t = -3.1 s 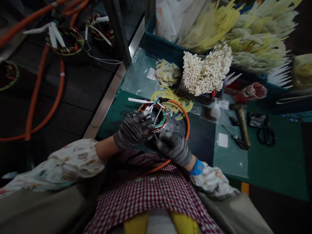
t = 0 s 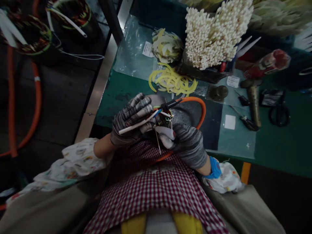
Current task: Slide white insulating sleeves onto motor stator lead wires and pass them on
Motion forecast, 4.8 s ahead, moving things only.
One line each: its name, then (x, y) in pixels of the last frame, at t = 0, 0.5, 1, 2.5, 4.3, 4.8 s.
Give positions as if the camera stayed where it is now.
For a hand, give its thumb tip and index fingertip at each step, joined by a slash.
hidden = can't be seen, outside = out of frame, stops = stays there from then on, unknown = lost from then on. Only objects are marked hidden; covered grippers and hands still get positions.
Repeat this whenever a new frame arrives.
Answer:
copper-wound motor stator with orange cable: (154, 118) (168, 116) (171, 112) (166, 115) (58, 188) (16, 208)
small white glue bottle: (165, 133) (184, 127) (196, 119) (223, 92) stops
white cable tie: (158, 143) (163, 140) (170, 135) (148, 138) hidden hidden
left hand: (153, 123)/(154, 107) (174, 113)/(185, 101) (196, 97)/(187, 97) (169, 109)/(178, 96) (39, 189)/(33, 184) unknown
right hand: (159, 134)/(160, 131) (176, 127)/(178, 130) (187, 120)/(193, 126) (173, 123)/(170, 123) (44, 122)/(53, 123) (44, 132)/(50, 134)

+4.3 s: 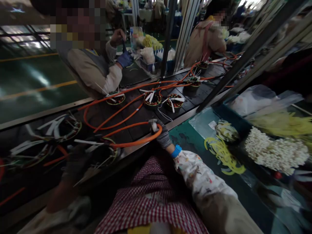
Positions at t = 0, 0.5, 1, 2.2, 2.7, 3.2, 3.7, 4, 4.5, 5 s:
copper-wound motor stator with orange cable: (104, 153) (87, 142) (83, 148) hidden hidden hidden hidden hidden hidden hidden
copper-wound motor stator with orange cable: (174, 102) (174, 102) (171, 106) (194, 153) (199, 154) (201, 158) (192, 155) (191, 154) (193, 156) (192, 153)
right hand: (148, 120)/(146, 122) (139, 122)/(138, 124) (164, 112)/(167, 99) (184, 162)/(186, 153) (201, 159)/(196, 151) (192, 194)/(188, 188) (203, 179)/(201, 171) (195, 165)/(195, 161) (209, 180)/(211, 175) (227, 175)/(224, 170)

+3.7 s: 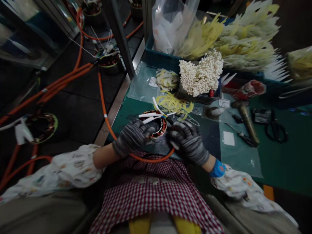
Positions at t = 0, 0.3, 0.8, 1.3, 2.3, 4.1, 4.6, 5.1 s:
curved yellow insulating strip: hidden hidden hidden hidden hidden hidden (148, 90) (155, 99)
left hand: (150, 134)/(150, 130) (148, 135)/(147, 135) (162, 131)/(167, 117) (166, 114)/(171, 110) (167, 130)/(174, 130) (157, 102)/(149, 99) (152, 90)/(146, 93) (156, 118)/(163, 113)
right hand: (170, 138)/(166, 133) (158, 133)/(157, 130) (172, 137)/(173, 131) (180, 125)/(178, 120) (182, 141)/(180, 132) (160, 132)/(157, 130) (159, 130)/(156, 128) (168, 127)/(169, 118)

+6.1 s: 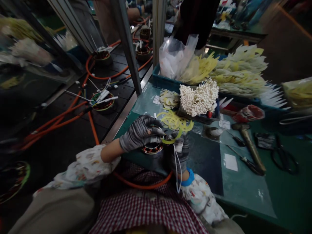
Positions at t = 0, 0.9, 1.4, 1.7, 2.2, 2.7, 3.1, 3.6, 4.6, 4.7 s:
copper-wound motor stator with orange cable: (153, 142) (152, 140) (145, 148) (145, 146) (145, 147) (155, 152) (156, 151) (161, 149) (168, 148) (168, 148)
left hand: (163, 139)/(163, 135) (153, 138)/(156, 128) (148, 149)/(144, 134) (145, 147)/(141, 133) (140, 157)/(138, 133) (150, 166)/(146, 140) (149, 166)/(145, 141) (159, 159)/(155, 136) (160, 159)/(162, 136) (160, 159)/(162, 136)
right hand: (173, 140)/(173, 132) (144, 149)/(142, 144) (141, 158)/(137, 156) (139, 157)/(136, 154) (139, 161)/(136, 158) (154, 154)/(163, 134) (155, 160)/(162, 138) (165, 157)/(164, 145) (169, 158)/(167, 154) (170, 157)/(167, 154)

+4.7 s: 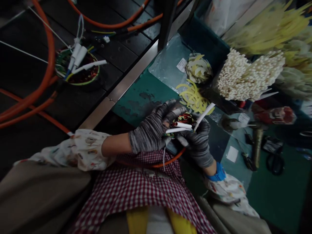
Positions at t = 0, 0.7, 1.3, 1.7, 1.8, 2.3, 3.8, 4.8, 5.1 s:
copper-wound motor stator with orange cable: (181, 126) (166, 111) (164, 110) (165, 109) (163, 110) (164, 110) (166, 114) (164, 110) (159, 106)
white cable tie: hidden hidden hidden hidden (263, 104) (187, 133) (170, 122) hidden hidden
right hand: (176, 134)/(176, 131) (173, 112)/(167, 112) (226, 102)/(236, 99) (242, 104)/(245, 106) (276, 109)/(273, 113) (208, 141)/(202, 144) (169, 129)/(166, 123) (169, 107)/(167, 95) (162, 99)/(162, 91)

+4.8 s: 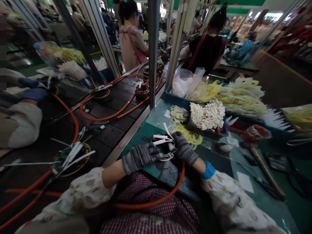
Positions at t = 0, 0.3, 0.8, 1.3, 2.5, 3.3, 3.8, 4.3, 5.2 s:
copper-wound motor stator with orange cable: (163, 148) (158, 145) (156, 142) (158, 143) stops
white cable tie: hidden hidden hidden hidden hidden (162, 158) (158, 159) (162, 151) (159, 150)
right hand: (167, 144)/(163, 135) (159, 139)/(158, 133) (170, 132)/(167, 129) (193, 120)/(192, 118) (194, 122)/(195, 122) (182, 164)/(182, 166) (157, 148)/(159, 148) (159, 144)/(159, 147) (155, 163)/(157, 161)

